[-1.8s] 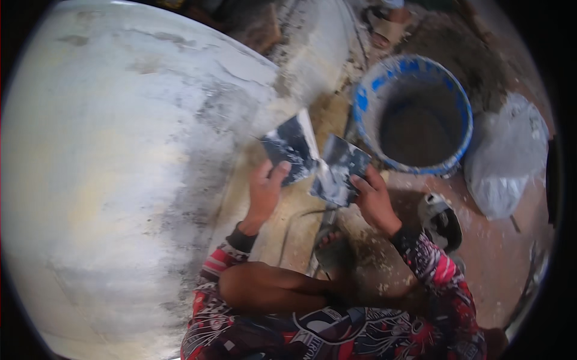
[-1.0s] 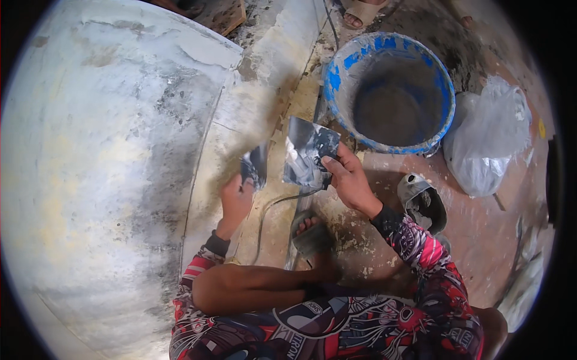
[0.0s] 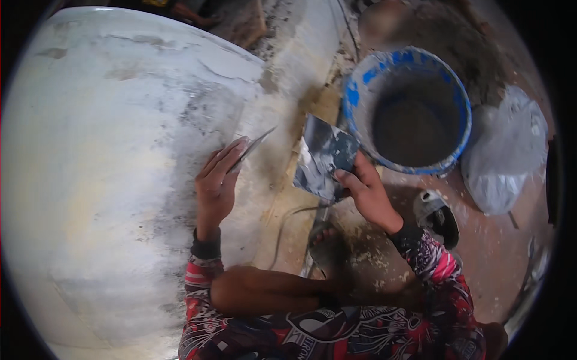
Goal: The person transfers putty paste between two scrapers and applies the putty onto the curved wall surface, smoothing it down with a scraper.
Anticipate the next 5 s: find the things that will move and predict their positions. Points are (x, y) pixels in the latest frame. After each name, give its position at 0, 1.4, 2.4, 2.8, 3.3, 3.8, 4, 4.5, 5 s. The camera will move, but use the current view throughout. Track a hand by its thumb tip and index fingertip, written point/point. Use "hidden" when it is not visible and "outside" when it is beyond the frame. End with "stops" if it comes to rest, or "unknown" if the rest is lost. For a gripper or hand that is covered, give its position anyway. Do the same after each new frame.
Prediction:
dark blue metal putty scraper: (251, 149) (119, 26) (129, 25) (128, 30) (117, 58) (136, 24) (140, 26) (131, 50) (137, 100)
putty-smeared metal scraper: (325, 158) (337, 156) (334, 161) (333, 162) (333, 161) (335, 161) stops
left hand: (236, 168)/(244, 149) (98, 40)/(126, 18) (106, 31)/(128, 13) (108, 40)/(129, 23) (103, 77)/(123, 52) (115, 35)/(143, 13) (124, 35)/(145, 19) (117, 67)/(138, 43) (128, 117)/(143, 91)
right hand: (340, 175)/(334, 156) (351, 173)/(347, 154) (347, 178)/(342, 157) (346, 178)/(340, 157) (347, 178)/(341, 159) (349, 178)/(343, 158) (351, 175)/(346, 153) (351, 176)/(344, 155) (351, 178)/(345, 159)

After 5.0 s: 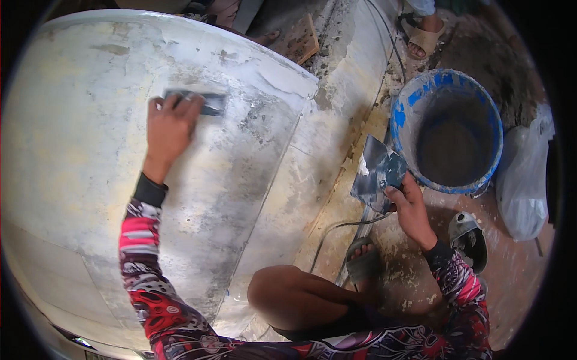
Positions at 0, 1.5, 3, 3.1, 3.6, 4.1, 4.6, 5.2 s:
dark blue metal putty scraper: (196, 103) (182, 49) (154, 26) (158, 27) (180, 42) (181, 71) (188, 37) (181, 68)
left hand: (186, 117)/(202, 95) (153, 66)/(177, 43) (141, 41)/(152, 24) (146, 42)/(156, 28) (174, 53)/(181, 41) (176, 85)/(191, 65) (177, 49)/(197, 31) (172, 85)/(189, 64)

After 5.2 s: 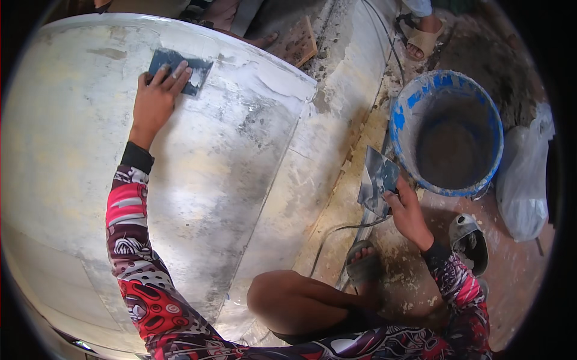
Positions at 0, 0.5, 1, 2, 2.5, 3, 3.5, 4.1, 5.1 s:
dark blue metal putty scraper: (179, 72) (176, 40) (198, 42) (192, 94) (163, 52) (232, 76) (257, 92) (226, 46) (232, 46)
left hand: (170, 89)/(187, 68) (161, 52)/(178, 31) (186, 53)/(205, 36) (190, 110)/(198, 91) (161, 72)/(160, 58) (240, 86)/(236, 69) (249, 103)/(256, 90) (214, 53)/(232, 41) (224, 50)/(233, 44)
right hand: (388, 193)/(385, 172) (388, 195)/(385, 175) (391, 194)/(388, 173) (391, 192)/(389, 170) (390, 194)/(387, 177) (392, 193)/(390, 175) (392, 194)/(389, 175) (392, 194)/(389, 180) (389, 197)/(386, 184)

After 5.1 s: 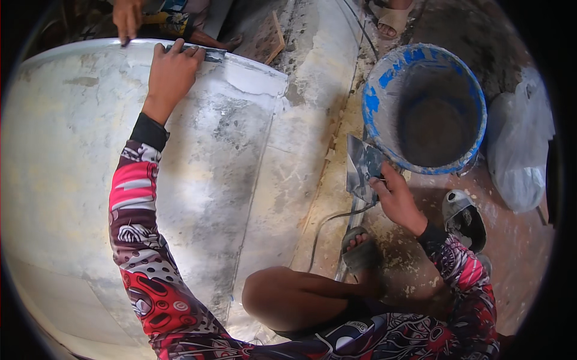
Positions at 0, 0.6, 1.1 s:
dark blue metal putty scraper: (196, 54) (202, 69) (198, 95)
left hand: (189, 60)/(197, 52) (198, 79)/(205, 68) (195, 111)/(200, 92)

